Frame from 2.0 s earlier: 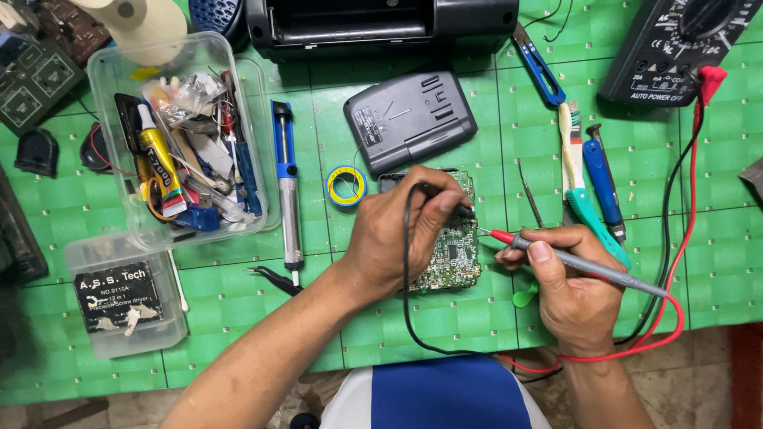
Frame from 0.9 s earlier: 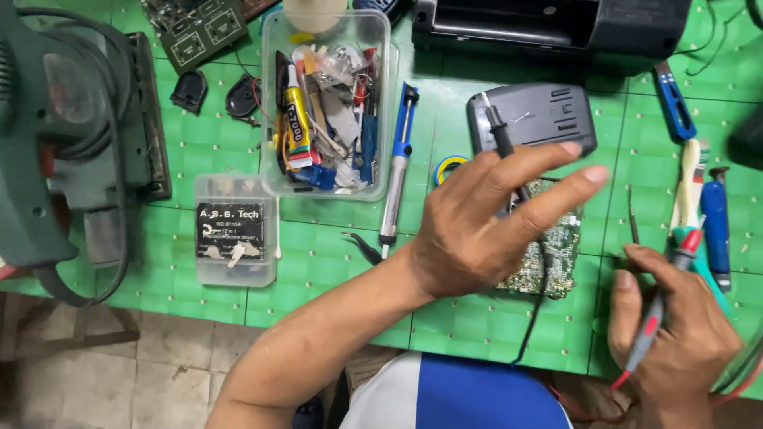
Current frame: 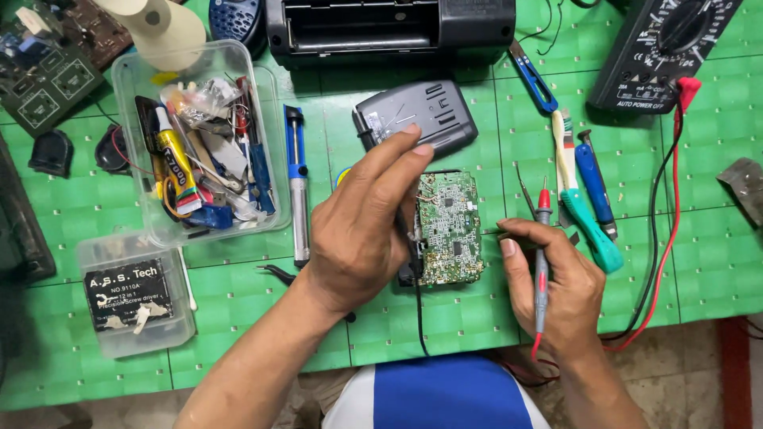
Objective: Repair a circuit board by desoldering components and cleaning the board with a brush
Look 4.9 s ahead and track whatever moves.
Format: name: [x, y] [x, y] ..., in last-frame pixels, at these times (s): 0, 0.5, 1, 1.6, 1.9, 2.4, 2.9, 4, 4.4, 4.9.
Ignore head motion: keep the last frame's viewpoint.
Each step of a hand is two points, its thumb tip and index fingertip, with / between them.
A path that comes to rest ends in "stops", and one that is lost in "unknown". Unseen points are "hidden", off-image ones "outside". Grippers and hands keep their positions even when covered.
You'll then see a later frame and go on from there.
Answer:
red and grey multimeter probe: [541, 265] [570, 289] [570, 285] [550, 269] [551, 274] [509, 228] stops
black multimeter probe: [371, 147] [355, 248] [355, 275] [418, 233] [428, 233] [430, 235] [396, 225] stops
left hand: [404, 181]/[423, 150] [356, 358]/[363, 257] [379, 311]/[376, 290] [465, 283]/[442, 255] [479, 285]/[444, 252] [488, 284]/[443, 253] [459, 288]/[436, 264] [504, 270]/[440, 232] [464, 258]/[432, 236] [458, 270]/[430, 243]
right hand: [508, 241]/[511, 225] [532, 260]/[538, 244] [529, 268]/[532, 253] [508, 266]/[511, 231] [519, 264]/[525, 236] [537, 254]/[508, 227] [584, 231]/[569, 218] [527, 242]/[519, 229] [482, 258]/[486, 251] [476, 272]/[482, 259]

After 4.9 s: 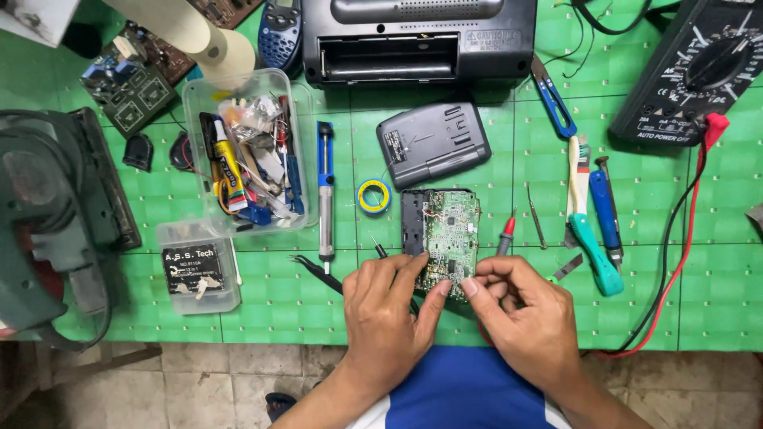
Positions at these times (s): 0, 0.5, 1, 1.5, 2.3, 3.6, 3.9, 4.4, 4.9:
green circuit board: [451, 242] [430, 235] [417, 235] [422, 234] [447, 244] stops
left hand: [448, 283]/[427, 256] [416, 281]/[411, 251] [410, 276]/[410, 252] [422, 276]/[419, 250] [479, 296]/[436, 261] [469, 297]/[431, 263] stops
right hand: [469, 283]/[477, 272] [427, 293]/[432, 272] [432, 285]/[418, 264] [444, 258]/[425, 247] [477, 255]/[472, 249] [484, 254]/[483, 247] stops

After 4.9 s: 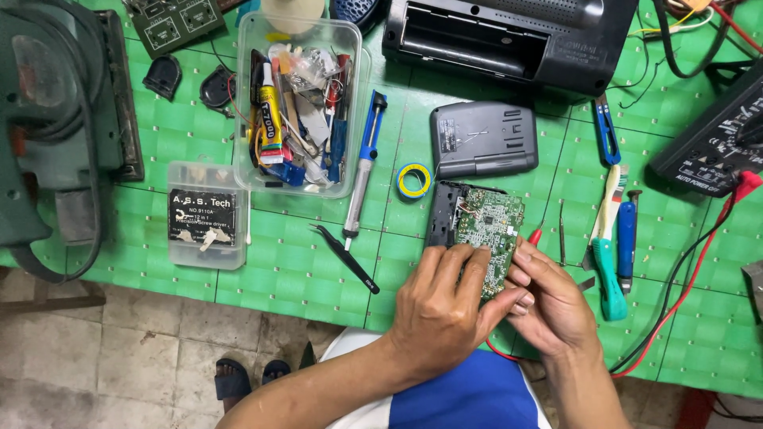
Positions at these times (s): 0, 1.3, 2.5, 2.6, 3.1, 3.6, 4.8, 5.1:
cream and teal toothbrush: [600, 242] [600, 242] [600, 242] [600, 242] [601, 245] [611, 246] [579, 280] [590, 275]
left hand: [527, 290]/[486, 252] [526, 289]/[487, 250] [420, 252]/[401, 224] [412, 246]/[395, 219] [499, 316]/[515, 205] [487, 297]/[526, 180] [487, 295]/[516, 172] [487, 296]/[518, 173]
right hand: [515, 257]/[514, 254] [517, 252]/[513, 248] [615, 260]/[621, 254] [615, 263]/[627, 256] [624, 267]/[648, 264] [613, 240]/[628, 235] [577, 281]/[569, 272] [581, 281]/[575, 266]

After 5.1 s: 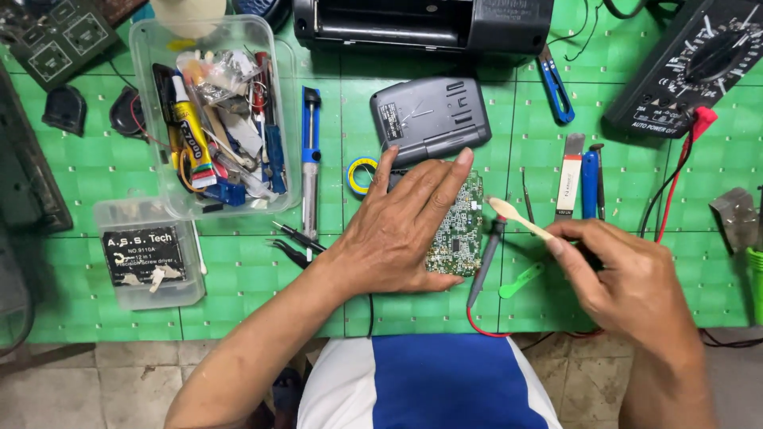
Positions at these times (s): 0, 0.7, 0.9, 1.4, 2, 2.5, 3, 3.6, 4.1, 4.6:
cream and teal toothbrush: [560, 244] [533, 258] [532, 247] [536, 244] [534, 223] [549, 223] [563, 212] [560, 188] [580, 184] [557, 196]
right hand: [550, 256]/[542, 242] [524, 273]/[518, 259] [524, 267]/[522, 256] [527, 250]/[520, 237] [529, 222]/[525, 205] [546, 217]/[542, 203] [553, 213]/[548, 202] [553, 196]/[548, 182] [567, 189]/[561, 181] [528, 189]/[525, 170]

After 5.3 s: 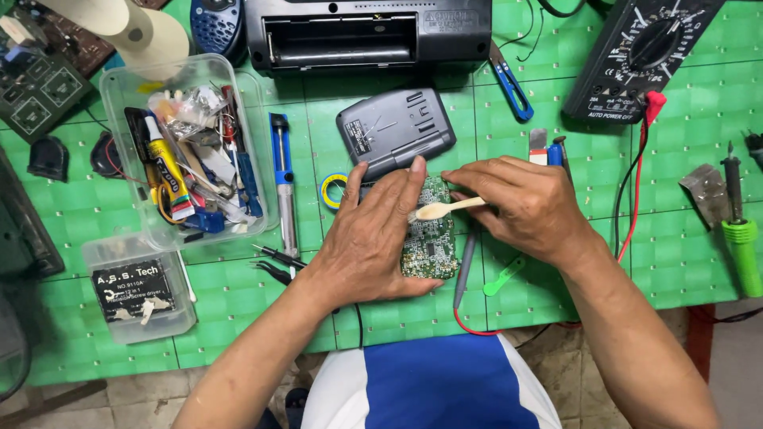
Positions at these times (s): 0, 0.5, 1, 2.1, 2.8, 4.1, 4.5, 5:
cream and teal toothbrush: [491, 200] [490, 202] [493, 201] [485, 246] [472, 251] [478, 172] [462, 183] [503, 180]
left hand: [443, 283]/[419, 166] [443, 286]/[420, 165] [444, 286]/[420, 166] [423, 292]/[390, 173] [423, 290]/[393, 177] [424, 300]/[377, 171] [427, 300]/[374, 168] [423, 291]/[382, 169]
right hand: [456, 193]/[447, 174] [460, 189]/[445, 175] [466, 191]/[449, 177] [495, 251]/[470, 239] [481, 257]/[450, 246] [483, 180]/[467, 170] [466, 184]/[451, 176] [503, 184]/[496, 176]

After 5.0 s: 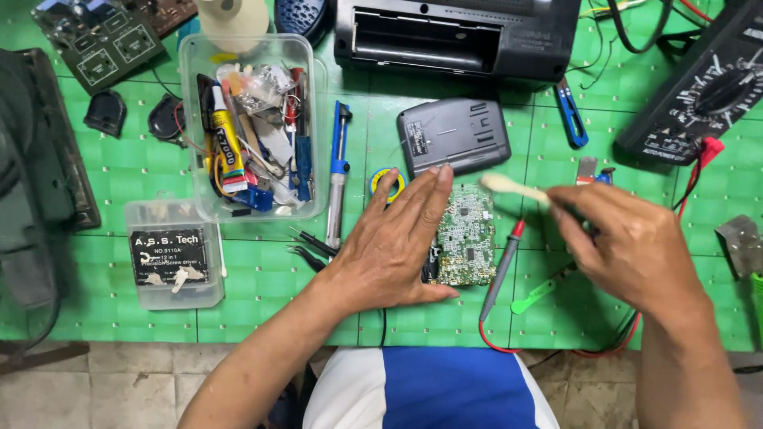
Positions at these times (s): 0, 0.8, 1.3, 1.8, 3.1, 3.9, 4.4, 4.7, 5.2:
cream and teal toothbrush: [558, 203] [560, 263] [561, 292] [521, 283] [586, 256] [596, 244] stops
left hand: [456, 301]/[447, 175] [455, 298]/[452, 179] [458, 300]/[454, 180] [458, 303]/[455, 180] [404, 370]/[405, 341] [345, 317]/[349, 309] [407, 298]/[408, 259] [424, 288]/[418, 239] [441, 289]/[434, 253]
right hand: [557, 206]/[552, 198] [555, 285]/[545, 264] [554, 308]/[540, 288] [519, 285]/[506, 274] [583, 257]/[604, 242] [594, 241]/[608, 236] [496, 278]/[499, 263] [486, 276]/[494, 267] [461, 291]/[474, 289]

